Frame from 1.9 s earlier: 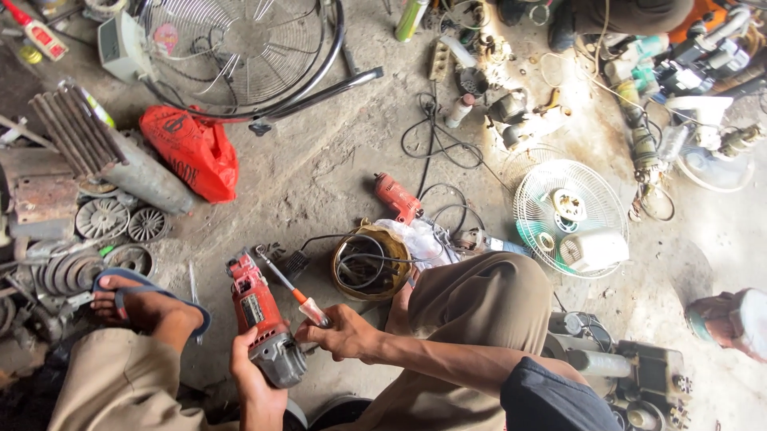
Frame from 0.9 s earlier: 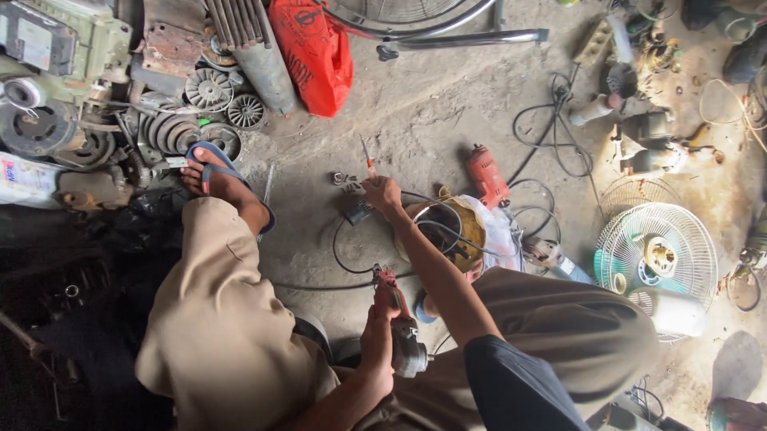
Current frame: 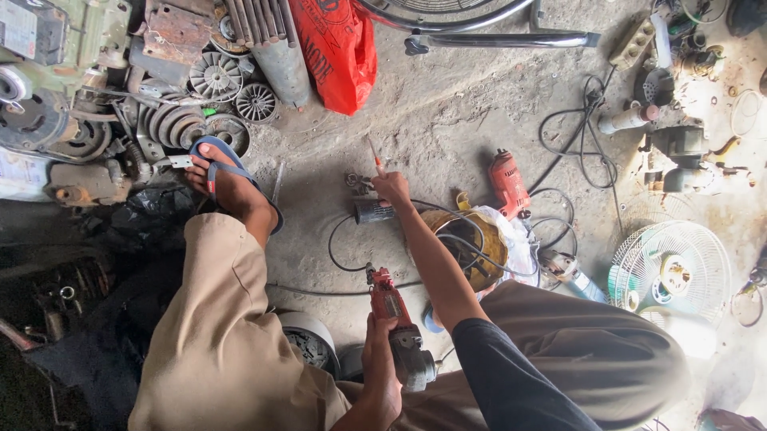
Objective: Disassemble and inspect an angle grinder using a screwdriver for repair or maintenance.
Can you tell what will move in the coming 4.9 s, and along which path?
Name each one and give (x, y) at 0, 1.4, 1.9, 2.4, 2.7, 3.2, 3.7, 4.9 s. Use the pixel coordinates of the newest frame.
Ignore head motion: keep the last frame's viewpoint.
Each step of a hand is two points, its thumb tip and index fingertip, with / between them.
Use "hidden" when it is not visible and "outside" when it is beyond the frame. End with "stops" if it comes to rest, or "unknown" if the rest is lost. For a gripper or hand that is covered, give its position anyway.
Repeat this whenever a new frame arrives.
red angle grinder: (398, 328) (342, 310) (362, 322) (360, 324) (391, 362) (383, 314) (405, 321) (420, 316)
orange-handled screwdriver: (379, 163) (359, 241) (361, 247) hidden hidden hidden hidden hidden
grinder spindle and gear assembly: (431, 366) hidden hidden hidden hidden hidden hidden (430, 248)
black power adapter with cable: (373, 212) (360, 259) (385, 273) stops
left hand: (393, 320)/(394, 314) (318, 307)/(344, 295) (339, 312)/(360, 298) (347, 304)/(352, 291) (373, 315)/(374, 299) (346, 272)/(383, 297) (409, 313)/(399, 294) (454, 316)/(401, 268)
right hand: (376, 179)/(376, 185) (369, 271)/(371, 244) (362, 247)/(372, 235) (398, 280)/(366, 242) (427, 424)/(382, 365) (416, 384)/(400, 306) (455, 389)/(446, 283) (410, 264)/(411, 247)

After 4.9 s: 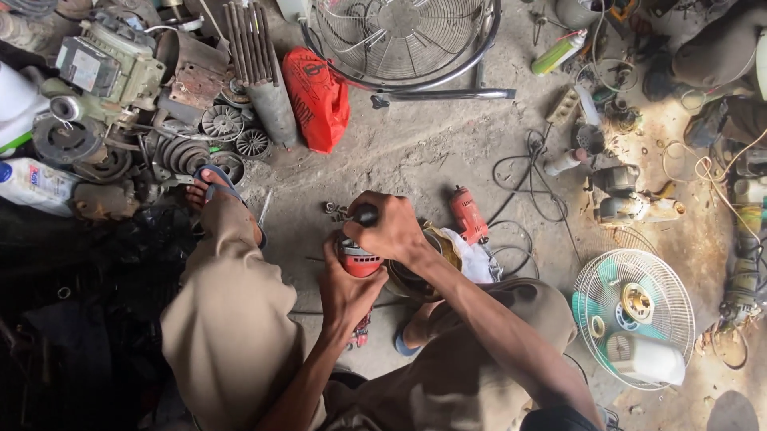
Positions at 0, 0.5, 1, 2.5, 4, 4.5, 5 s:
red angle grinder: (358, 273) (364, 288) (365, 273) (373, 295) (365, 289) (367, 297) (366, 303)
left hand: (386, 272)/(346, 238) (393, 281)/(370, 252) (386, 274)/(358, 246) (370, 290)/(365, 273) (363, 269)/(360, 271) (346, 272)/(376, 289) (339, 274)/(378, 290)
right hand: (348, 226)/(350, 216) (347, 223)/(349, 217) (355, 227)/(365, 228) (363, 245)/(389, 255) (361, 250)/(374, 252) (362, 248)/(382, 255) (367, 248)/(371, 255)

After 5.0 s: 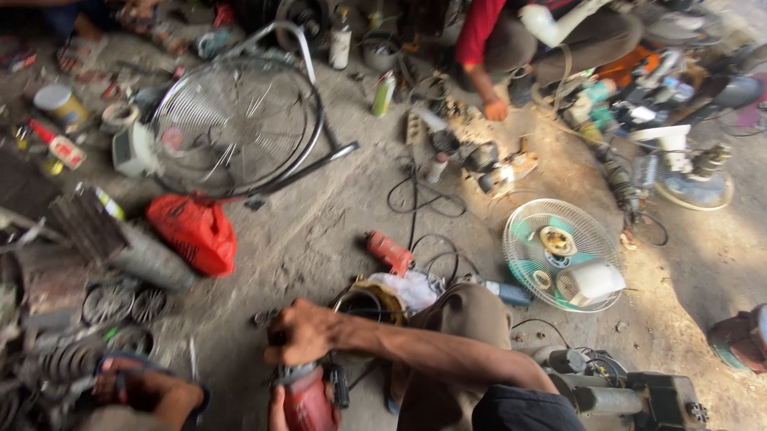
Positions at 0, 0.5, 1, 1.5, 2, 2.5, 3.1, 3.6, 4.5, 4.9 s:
red angle grinder: (307, 400) (305, 409) (295, 401) (307, 414) (312, 415) (309, 412) (306, 398) (311, 413) (307, 400) (311, 412)
left hand: (274, 386)/(324, 376) (298, 372)/(298, 363) (310, 362)/(280, 365) (325, 380)/(300, 366) (324, 386)/(309, 368) (329, 389)/(306, 367) (325, 385)/(282, 372) (309, 409)/(336, 391) (330, 385)/(295, 366) (335, 394)/(309, 373)
right hand: (267, 352)/(283, 354) (265, 339)/(261, 340) (270, 344)/(277, 345) (266, 343)/(271, 346) (269, 341)/(276, 343) (267, 342)/(274, 344) (270, 343)/(277, 345) (270, 342)/(276, 348) (277, 338)/(282, 341) (279, 346)/(285, 349)

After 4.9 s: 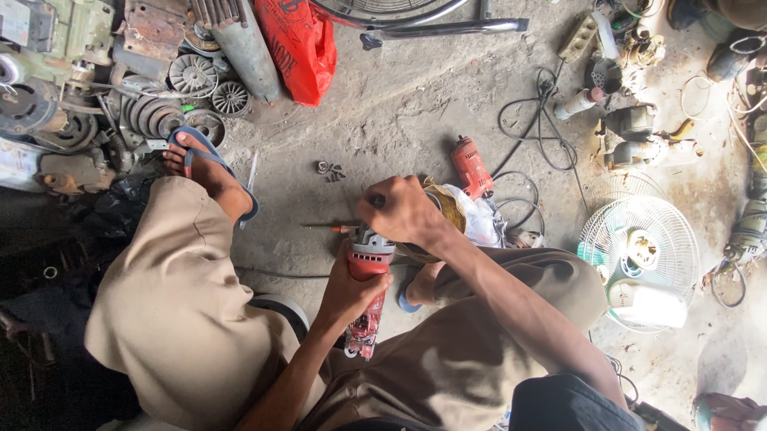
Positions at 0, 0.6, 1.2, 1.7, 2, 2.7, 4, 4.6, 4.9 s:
red angle grinder: (367, 287) (355, 283) (359, 294) (358, 287) (357, 288) (357, 293) (321, 279) (300, 284) (293, 280)
grinder spindle and gear assembly: (376, 201) (368, 215) (379, 230) (376, 226) (375, 224) (376, 229) (408, 200) (372, 153) (355, 165)
left hand: (394, 284)/(374, 251) (340, 248)/(347, 237) (332, 256)/(374, 269) (338, 251)/(353, 243) (333, 251)/(360, 251) (332, 255)/(372, 266) (275, 255)/(338, 247) (247, 262)/(310, 250) (241, 257)/(306, 256)
right hand: (363, 214)/(365, 219) (356, 227)/(372, 230) (369, 245)/(383, 230) (369, 232)/(389, 241) (367, 232)/(382, 230) (368, 237)/(386, 229) (433, 218)/(400, 204) (356, 177)/(363, 138) (343, 183)/(344, 154)

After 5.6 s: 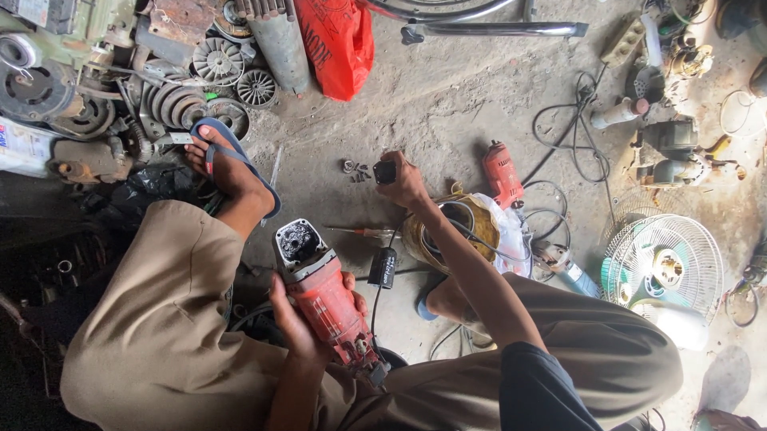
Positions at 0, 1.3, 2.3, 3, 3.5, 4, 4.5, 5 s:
red angle grinder: (326, 299) (332, 294) (334, 295) (368, 295) (399, 291) (404, 296) (405, 325) (404, 354)
left hand: (273, 276)/(339, 275) (285, 270)/(348, 271) (289, 268)/(350, 266) (389, 282)/(373, 267) (431, 289)/(409, 253) (436, 306)/(407, 261) (432, 330)/(428, 291) (377, 351)/(420, 370)
right hand: (380, 188)/(385, 160) (378, 183)/(379, 161) (379, 182)/(391, 166) (387, 216)/(390, 219) (403, 234)/(403, 223) (410, 236)/(436, 213) (413, 243)/(418, 234) (405, 251)/(410, 258)

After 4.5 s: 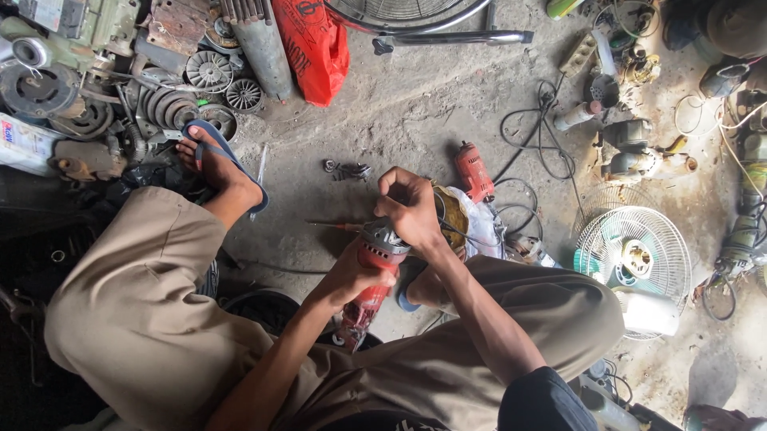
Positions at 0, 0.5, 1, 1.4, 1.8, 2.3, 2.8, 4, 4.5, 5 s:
red angle grinder: (372, 278) (365, 289) (381, 279) (379, 293) (377, 293) (375, 300) (373, 300) (362, 270) (357, 272) (356, 282)
left hand: (396, 281)/(393, 250) (340, 284)/(378, 301) (396, 301)/(404, 273) (372, 312)/(402, 304) (374, 309)/(405, 291) (366, 313)/(401, 301) (364, 307)/(401, 300) (353, 260)/(389, 258) (353, 262)/(384, 260) (351, 302)/(380, 257)
right hand: (377, 205)/(380, 195) (365, 204)/(368, 207) (382, 201)/(380, 206) (376, 208)/(372, 211) (373, 205)/(365, 201) (373, 194)/(377, 217) (365, 197)/(359, 212) (360, 207)/(358, 190) (355, 255)/(352, 193) (348, 276)/(344, 252)

